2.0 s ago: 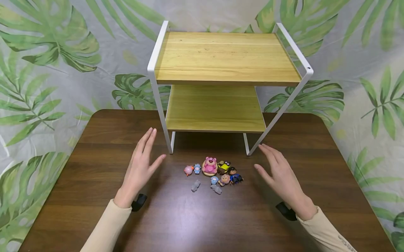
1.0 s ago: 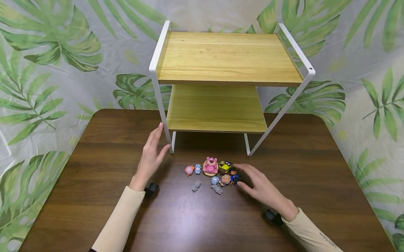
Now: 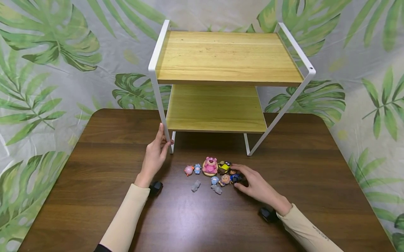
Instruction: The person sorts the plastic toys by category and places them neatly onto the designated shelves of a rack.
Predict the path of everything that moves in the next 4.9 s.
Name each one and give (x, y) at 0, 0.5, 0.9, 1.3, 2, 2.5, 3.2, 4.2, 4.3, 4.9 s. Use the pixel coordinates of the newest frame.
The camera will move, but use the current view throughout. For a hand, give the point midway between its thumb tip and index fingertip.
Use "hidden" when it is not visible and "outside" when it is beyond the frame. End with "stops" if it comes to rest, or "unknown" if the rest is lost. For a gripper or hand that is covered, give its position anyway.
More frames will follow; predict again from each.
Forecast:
toy figure in black and blue: (235, 176) (236, 176) (235, 173) (233, 169) (223, 159) (216, 151) (205, 139) (190, 127) (189, 126) (182, 121)
right hand: (235, 174) (237, 174) (236, 171) (234, 167) (224, 157) (217, 149) (206, 137) (191, 125) (190, 124) (183, 119)

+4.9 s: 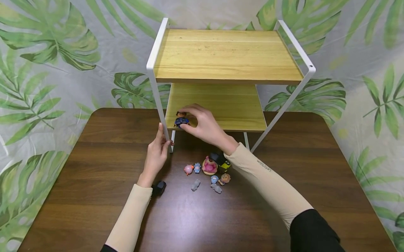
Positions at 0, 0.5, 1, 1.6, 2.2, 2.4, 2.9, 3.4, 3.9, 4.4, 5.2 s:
right hand: (182, 118) (180, 115) (180, 114) (183, 113) (196, 118) (202, 122) (213, 131) (217, 143) (217, 152) (217, 159) (212, 163)

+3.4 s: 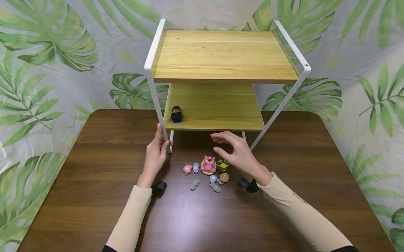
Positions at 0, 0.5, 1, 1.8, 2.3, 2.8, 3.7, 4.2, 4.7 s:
pink bear toy: (208, 165) (208, 165) (208, 165) (208, 164) (208, 164) (208, 160) (210, 153) (211, 146) (208, 139)
right hand: (215, 143) (215, 152) (215, 158) (211, 163) (211, 163) (210, 160) (212, 152) (213, 146) (212, 138)

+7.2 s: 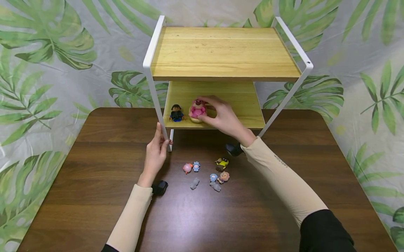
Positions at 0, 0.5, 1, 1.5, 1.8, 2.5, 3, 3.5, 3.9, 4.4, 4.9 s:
right hand: (200, 108) (200, 108) (200, 108) (201, 108) (206, 107) (219, 118) (218, 133) (216, 148) (215, 155) (214, 167) (213, 173)

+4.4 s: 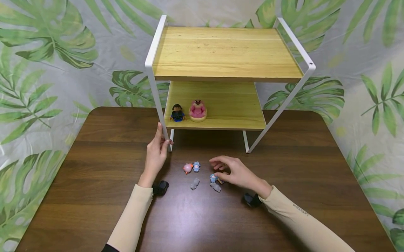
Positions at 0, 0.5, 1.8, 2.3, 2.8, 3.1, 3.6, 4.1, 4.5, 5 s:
small light blue figurine: (213, 178) (213, 178) (212, 169) (213, 165) (215, 157) (217, 151) (219, 141) (219, 134) (220, 126) (219, 121)
right hand: (215, 168) (213, 174) (212, 168) (213, 164) (215, 157) (217, 151) (218, 142) (219, 134) (220, 127) (220, 120)

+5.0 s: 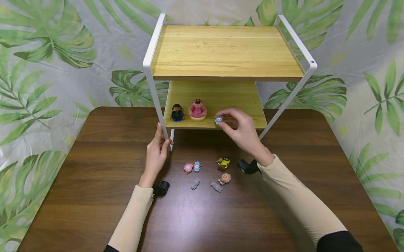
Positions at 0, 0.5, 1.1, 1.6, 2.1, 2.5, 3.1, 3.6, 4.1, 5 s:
right hand: (220, 119) (220, 114) (218, 113) (218, 114) (221, 113) (227, 115) (233, 126) (232, 138) (227, 153) (226, 161)

